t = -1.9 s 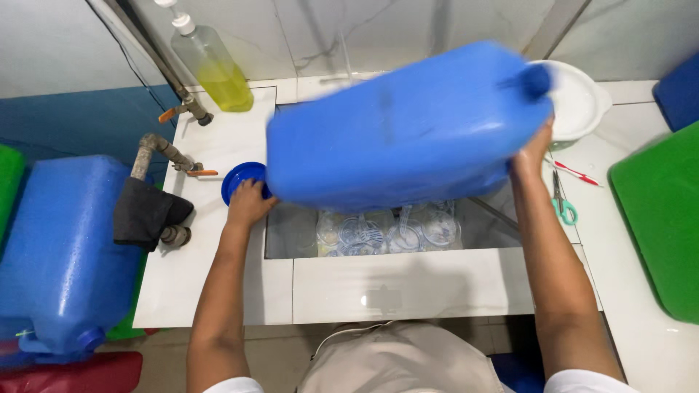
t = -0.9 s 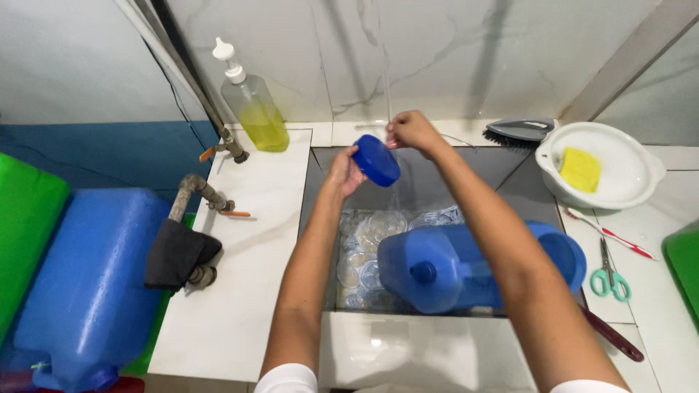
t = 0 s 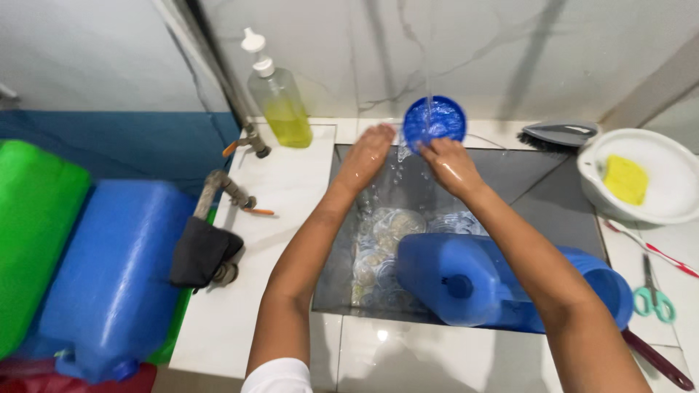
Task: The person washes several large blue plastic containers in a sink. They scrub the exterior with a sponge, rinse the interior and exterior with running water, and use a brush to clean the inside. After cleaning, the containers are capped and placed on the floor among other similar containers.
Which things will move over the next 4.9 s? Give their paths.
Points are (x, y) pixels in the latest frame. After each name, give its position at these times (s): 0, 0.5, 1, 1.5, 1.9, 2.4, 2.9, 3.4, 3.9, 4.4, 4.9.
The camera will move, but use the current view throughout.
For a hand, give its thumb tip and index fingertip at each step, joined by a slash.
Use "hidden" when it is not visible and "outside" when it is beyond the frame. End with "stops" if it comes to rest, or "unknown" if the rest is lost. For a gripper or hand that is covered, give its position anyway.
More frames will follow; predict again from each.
light blue plastic jerrycan: (497, 282) (497, 282) (497, 282) (499, 280) (503, 279) (467, 261) (272, 305) outside outside outside outside
dark blue screw cap: (434, 123) (427, 142) (574, 214) (596, 298) (606, 306) (550, 243) outside outside outside outside outside
orange tap lever: (230, 148) (226, 145) (253, 166) stops
left hand: (382, 145)/(391, 131) (252, 138)/(230, 122) (329, 172)/(313, 154) (501, 288)/(495, 270) (492, 276)/(488, 266) (450, 248)/(438, 235) (191, 361)/(188, 348) outside outside outside outside
right hand: (427, 165)/(414, 150) (433, 170)/(423, 152) (590, 190)/(576, 184) (567, 258)/(577, 236) (554, 257)/(581, 237) (555, 210)/(553, 186) (384, 260)/(346, 219) outside outside outside outside

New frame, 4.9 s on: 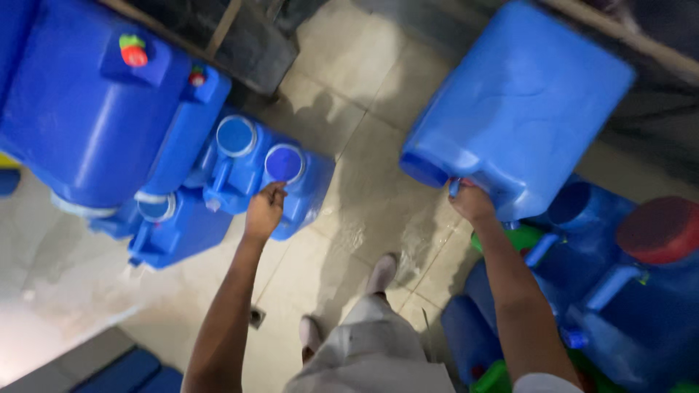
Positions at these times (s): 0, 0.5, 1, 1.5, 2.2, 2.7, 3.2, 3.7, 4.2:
light blue plastic jerrycan: (519, 115) (492, 131) (566, 97) (566, 97) (566, 97) (566, 97) hidden hidden hidden
dark blue screw cap: (424, 169) (419, 168) (392, 180) (392, 180) (392, 180) hidden hidden hidden hidden
blue jerrycan with red tie on handle: (175, 229) (175, 229) (175, 229) (187, 222) (172, 266) outside outside outside outside
blue screw cap: (155, 206) (155, 206) (155, 206) (178, 197) (203, 240) outside outside outside outside
white plastic cap seal: (156, 219) (156, 219) (156, 219) (183, 214) (192, 263) outside outside outside outside
left hand: (278, 192)/(284, 185) (256, 207)/(257, 199) (191, 229)/(190, 225) (189, 230)/(183, 217) (200, 251)/(201, 238) outside outside outside outside
right hand: (447, 189)/(450, 179) (444, 196)/(459, 171) (372, 186)/(382, 177) (276, 218)/(285, 207) (343, 322)/(359, 304) outside outside outside outside

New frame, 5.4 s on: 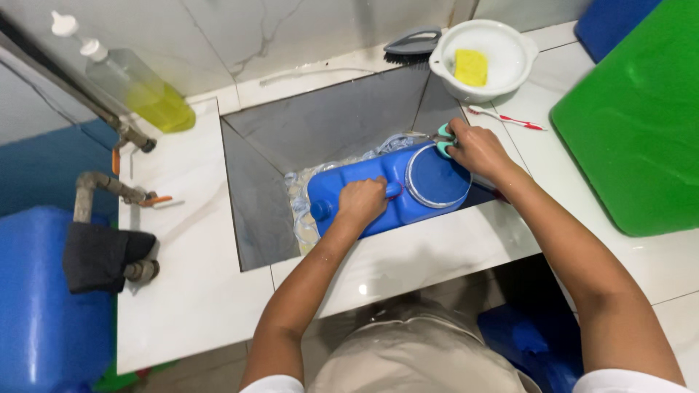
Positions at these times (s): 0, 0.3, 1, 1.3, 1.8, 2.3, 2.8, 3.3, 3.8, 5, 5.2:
blue jerrycan with red tie on handle: (382, 194) (380, 194) (348, 169) (349, 167) (366, 162) (367, 170) (362, 179) (343, 177) (329, 172) (347, 183) (348, 179)
blue screw cap: (438, 175) (436, 176) (306, 108) (293, 107) (350, 88) (372, 104) (393, 136) (326, 112) (274, 129) (328, 143) (346, 142)
teal-handled scissors: (442, 139) (433, 129) (452, 99) (443, 121) (520, 163) stops
yellow sponge: (471, 67) (471, 67) (471, 67) (471, 67) (468, 65) (380, 81) (356, 113) (374, 116) (330, 200) (388, 137) (368, 111)
white plastic cap seal: (435, 204) (438, 204) (431, 147) (431, 147) hidden hidden hidden hidden hidden hidden hidden
left hand: (384, 193)/(378, 189) (380, 196)/(374, 192) (318, 155)/(312, 169) (336, 136)/(336, 141) (353, 127)/(331, 128) (370, 140)/(350, 138) (372, 162)/(349, 166) (324, 153)/(310, 156) (283, 160)/(272, 168) (302, 167)/(293, 174) (309, 158)/(297, 165)
right hand: (450, 147)/(454, 130) (437, 143)/(446, 128) (454, 105)/(466, 97) (443, 130)/(459, 122) (472, 74)/(474, 66) (383, 97)/(381, 73) (354, 125)/(357, 125) (379, 120)/(382, 100) (337, 214)/(326, 202) (380, 131)/(373, 134) (377, 116)/(368, 116)

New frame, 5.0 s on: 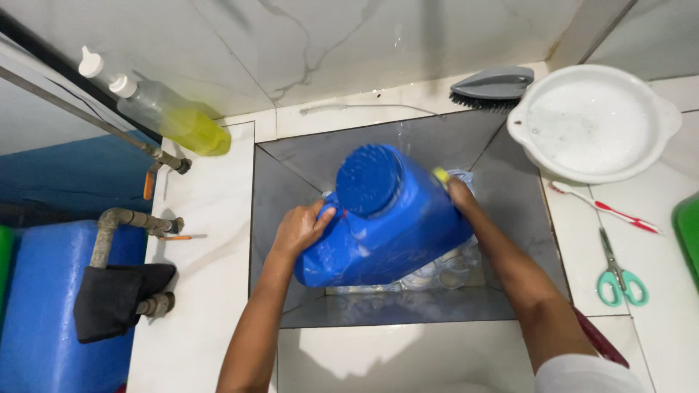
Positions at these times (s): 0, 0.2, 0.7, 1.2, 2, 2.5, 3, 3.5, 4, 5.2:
blue jerrycan with red tie on handle: (382, 229) (384, 226) (363, 219) (369, 227) (356, 227) (355, 227) (376, 212) (390, 227) (397, 231) (394, 233)
blue screw cap: (368, 180) (388, 183) (334, 260) (332, 273) (302, 272) (314, 270) (349, 248) (427, 199) (424, 177) (426, 162)
yellow sponge: (441, 176) (421, 146) (384, 148) (366, 173) (418, 209) (415, 236) (374, 204) (554, 123) (575, 130) (575, 130)
left hand: (334, 207)/(325, 208) (343, 198)/(330, 199) (344, 191)/(313, 162) (365, 207)/(354, 180) (326, 196)/(313, 180) (316, 189)/(306, 180) (362, 159)/(339, 139) (362, 161)/(337, 139) (359, 161)/(362, 167) (342, 204)/(333, 188)
right hand: (434, 163)/(425, 163) (433, 149)/(422, 145) (376, 154)/(378, 148) (366, 166)/(372, 171) (402, 214)/(396, 211) (405, 227)/(414, 225) (382, 212)/(373, 199) (556, 128)/(560, 106) (389, 180)/(396, 155) (385, 159)/(387, 150)

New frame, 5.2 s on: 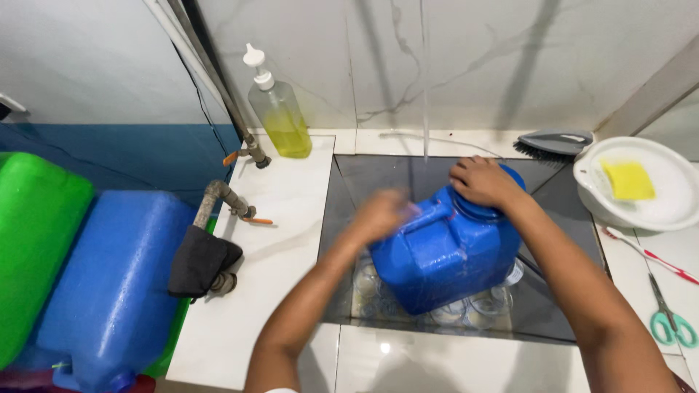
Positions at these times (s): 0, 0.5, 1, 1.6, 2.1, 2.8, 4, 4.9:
blue jerrycan with red tie on handle: (448, 251) (411, 237) (429, 232) (454, 226) (420, 235) (452, 233) (455, 259) (434, 247)
blue screw cap: (488, 191) (398, 175) (451, 179) (508, 177) (417, 171) (518, 202) (432, 166) (409, 130)
left hand: (413, 213)/(403, 199) (394, 219)/(381, 216) (416, 204)/(399, 189) (447, 192)/(453, 174) (404, 213)/(390, 209) (453, 228)/(445, 215) (452, 264)/(450, 251) (423, 247)/(416, 236)
right hand: (452, 183)/(452, 177) (421, 144)/(421, 151) (420, 149)/(414, 155) (418, 141)/(413, 150) (411, 143)/(412, 150) (480, 212)/(469, 204) (417, 140)/(420, 151) (415, 163)/(402, 153)

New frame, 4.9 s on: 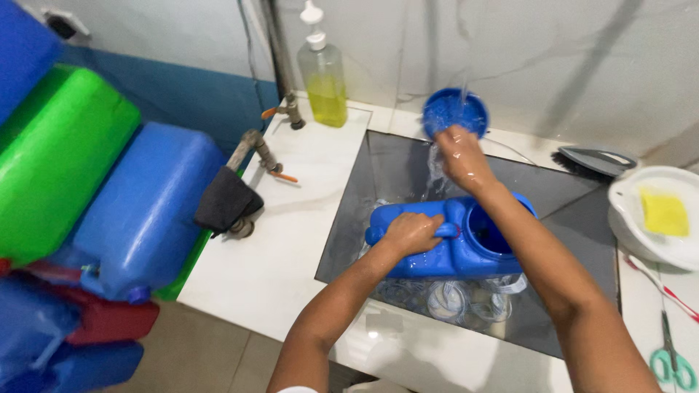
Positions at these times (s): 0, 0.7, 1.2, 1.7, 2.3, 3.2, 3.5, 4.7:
blue jerrycan with red tie on handle: (450, 240) (434, 221) (435, 224) (446, 237) (400, 161) (535, 193) (578, 181) (459, 225)
blue screw cap: (454, 115) (329, 185) stops
left hand: (439, 239)/(434, 226) (427, 199)/(408, 189) (424, 188)/(409, 184) (414, 203)/(421, 207) (294, 238)/(319, 238) (547, 54)/(534, 29) outside (464, 187)/(466, 168)
right hand: (449, 154)/(438, 141) (333, 214)/(330, 207) (446, 131)/(439, 138) (436, 201)/(441, 168) (437, 18)/(460, 2) (526, 219)/(513, 211) (518, 209)/(505, 194) (451, 144)/(448, 150)

